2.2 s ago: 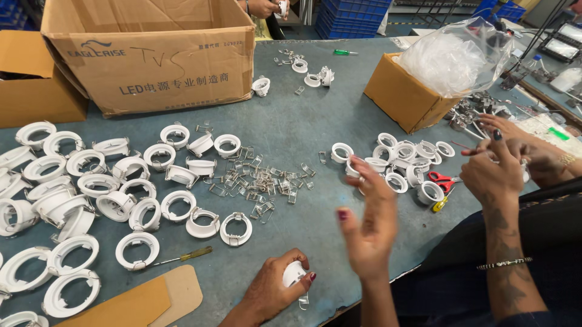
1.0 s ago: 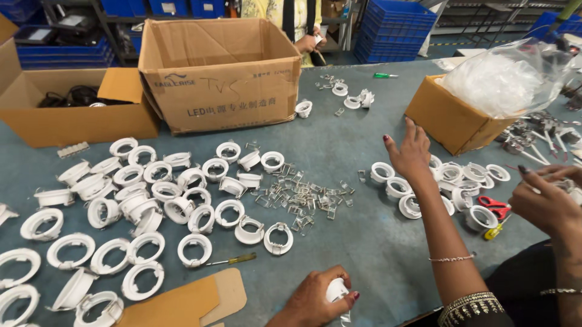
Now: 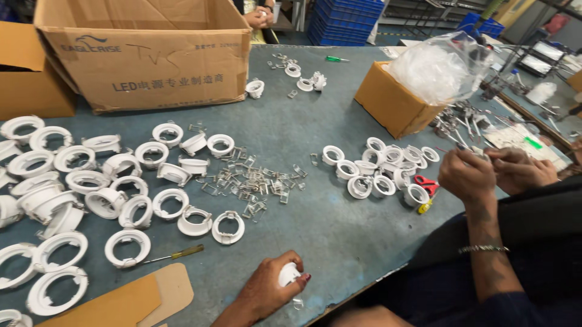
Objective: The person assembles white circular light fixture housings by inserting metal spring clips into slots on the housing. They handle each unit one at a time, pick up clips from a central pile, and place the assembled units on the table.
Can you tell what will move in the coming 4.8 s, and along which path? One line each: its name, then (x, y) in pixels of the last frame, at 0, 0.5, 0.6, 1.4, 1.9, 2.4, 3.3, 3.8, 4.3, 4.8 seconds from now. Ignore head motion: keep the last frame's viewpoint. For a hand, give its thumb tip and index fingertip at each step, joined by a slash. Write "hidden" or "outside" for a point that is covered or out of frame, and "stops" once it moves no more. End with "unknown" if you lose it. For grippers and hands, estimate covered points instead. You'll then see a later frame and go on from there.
white circular fixture housing: (288, 274) (294, 282) (294, 282) (295, 283) (294, 283) (291, 284) (284, 274) (291, 284) (287, 292) (292, 272)
metal spring clip: (297, 303) (301, 310) (302, 312) (306, 308) (309, 305) (308, 297) (301, 271) (298, 257) (296, 266) (301, 262)
left hand: (309, 279)/(298, 274) (311, 289)/(304, 279) (310, 290)/(303, 279) (317, 288)/(307, 277) (316, 291)/(306, 280) (308, 287)/(304, 273) (297, 264)/(290, 250) (297, 257)/(298, 254) (298, 265)/(306, 290) (300, 254)/(300, 254)
right hand: (410, 196)/(404, 204) (308, 293)/(295, 291) (303, 297)/(293, 294) (308, 303)/(305, 295) (306, 306)/(301, 301) (304, 294)/(300, 295) (301, 272)/(296, 272) (305, 266)/(303, 264) (304, 270)/(297, 264) (307, 268)/(304, 268)

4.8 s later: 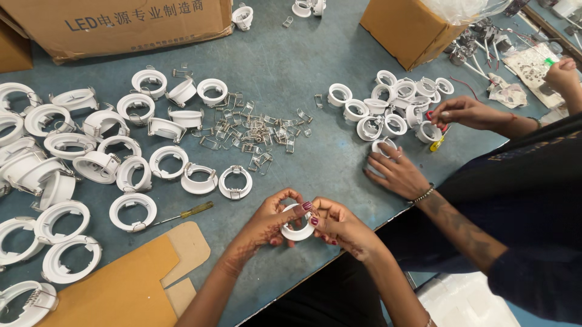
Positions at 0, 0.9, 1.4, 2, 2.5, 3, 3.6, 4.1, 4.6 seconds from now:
white circular fixture housing: (296, 223) (293, 225) (292, 216) (292, 215) (291, 218) (291, 219) (285, 213) (253, 203) (111, 225)
metal spring clip: (308, 216) (306, 216) (306, 209) (303, 208) (303, 212) (304, 212) (299, 207) (262, 191) (222, 203)
left hand: (305, 205)/(304, 204) (305, 212)/(305, 215) (303, 208)/(301, 208) (302, 214)/(298, 205) (303, 216)/(296, 209) (304, 214)/(297, 208) (287, 207)/(285, 195) (239, 197)/(242, 187) (116, 253)/(120, 220)
right hand: (313, 218)/(309, 218) (309, 214)/(311, 220) (312, 213)/(309, 215) (311, 205)/(309, 204) (311, 206)/(310, 205) (310, 208)/(308, 207) (301, 214)/(295, 203) (289, 197)/(281, 189) (284, 191)/(277, 189)

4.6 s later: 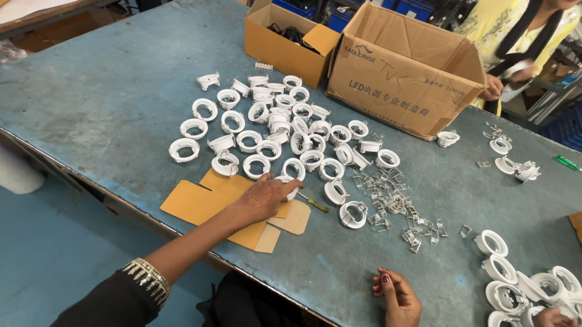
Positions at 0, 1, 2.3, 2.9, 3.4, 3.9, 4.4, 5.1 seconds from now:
white circular fixture housing: (286, 188) (278, 197) stops
white circular fixture housing: (500, 270) (500, 270) (500, 270) (500, 270) (500, 270) (500, 270) (398, 272) (405, 281)
metal spring clip: (343, 238) (288, 201) stops
metal spring clip: hidden hidden (443, 243) (408, 291) (411, 294) (404, 293) (445, 315) (404, 310)
left hand: (281, 199)/(300, 187) (413, 244)/(418, 233) (401, 256)/(406, 249) (409, 287)/(409, 288) (410, 291)/(410, 292) (408, 290)/(409, 286) (397, 292)/(412, 274) (409, 264)/(419, 287)
right hand: (387, 279)/(382, 272) (402, 278)/(398, 273) (443, 242)/(447, 246) (410, 294)/(410, 289) (413, 299)/(410, 294) (404, 300)/(405, 292) (439, 321)/(436, 311) (408, 322)/(398, 313)

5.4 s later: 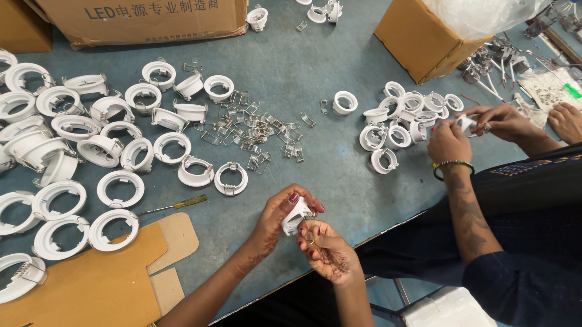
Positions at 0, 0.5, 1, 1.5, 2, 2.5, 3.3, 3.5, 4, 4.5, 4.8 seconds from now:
white circular fixture housing: (296, 215) (290, 213) (291, 214) (294, 218) (292, 213) (286, 212) (282, 233) (281, 237) (285, 225) (284, 217) (279, 218)
metal spring clip: (309, 225) (302, 236) (302, 238) (300, 242) (296, 236) (296, 221) (297, 219) (298, 222) (301, 221) (300, 213) (297, 212)
left hand: (292, 197)/(309, 207) (312, 216)/(306, 217) (313, 219)/(307, 210) (316, 226)/(308, 207) (311, 216)/(300, 198) (302, 201)/(286, 186) (300, 210)/(306, 214) (298, 214)/(305, 218) (299, 211)/(299, 212) (297, 208)/(296, 208) (294, 208)/(292, 210)
right hand: (315, 233)/(305, 232) (306, 233)/(298, 233) (308, 232)/(294, 230) (302, 237)/(296, 227) (300, 227)/(295, 226) (302, 212)/(296, 211) (305, 217)/(298, 211) (303, 221)/(293, 217) (304, 225)/(302, 222) (307, 213)/(307, 221) (301, 213)/(304, 221)

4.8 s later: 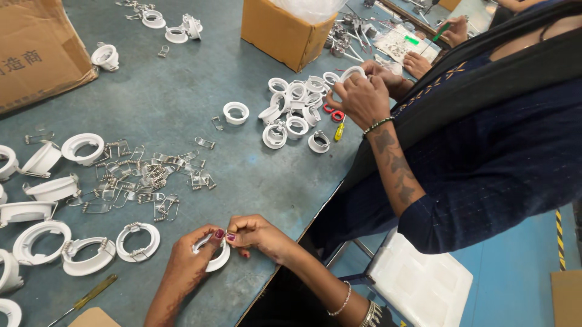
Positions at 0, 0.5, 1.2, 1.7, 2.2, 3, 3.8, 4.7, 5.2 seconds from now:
white circular fixture housing: (212, 253) (216, 255) (219, 251) (221, 251) (224, 253) (203, 239) (206, 250) (198, 253) (203, 259)
metal spring clip: (225, 239) (227, 239) (232, 242) (232, 241) (236, 243) (216, 231) (219, 248) (205, 246) (210, 253)
left hand: (222, 235)/(223, 237) (217, 234)/(228, 244) (219, 245)/(222, 238) (223, 244)/(219, 237) (232, 245)/(227, 238) (205, 229)/(194, 216) (201, 222)/(211, 217) (188, 225)/(188, 221) (196, 230)/(194, 228)
right hand: (229, 238)/(236, 244) (232, 242)/(235, 243) (240, 238)/(237, 236) (237, 230)/(236, 228) (239, 232)/(239, 231) (219, 209)/(211, 205) (234, 217)/(220, 216) (206, 259)/(191, 245) (210, 260)/(203, 252)

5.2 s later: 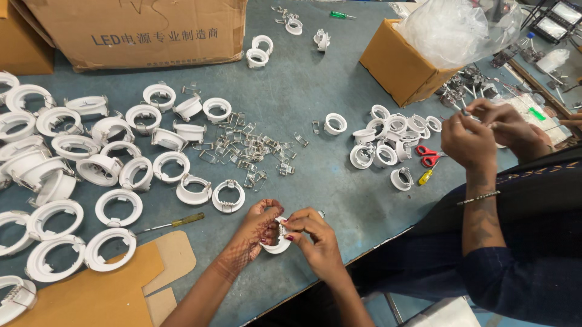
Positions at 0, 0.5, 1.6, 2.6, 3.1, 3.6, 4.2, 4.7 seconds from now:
white circular fixture housing: (276, 234) (271, 226) (292, 249) (303, 221) (296, 215) (296, 230) stops
metal spring clip: (283, 233) (282, 226) (300, 252) (305, 235) (288, 226) hidden hidden hidden
metal spring clip: (320, 214) (317, 217) (310, 229) (329, 216) (304, 228) (310, 243) (305, 254) (310, 253)
left hand: (280, 208)/(278, 207) (276, 203)/(273, 201) (304, 225)/(299, 232) (295, 221)/(307, 203) (288, 200)/(303, 197) (292, 208)/(308, 223) (317, 237)/(311, 234) (314, 239)/(309, 233)
right hand: (288, 237)/(285, 227) (324, 219)/(320, 204) (313, 232)/(315, 225) (330, 222)/(326, 212) (306, 234)/(299, 223) (316, 244)/(305, 246) (311, 250)/(303, 249) (314, 244)/(303, 243)

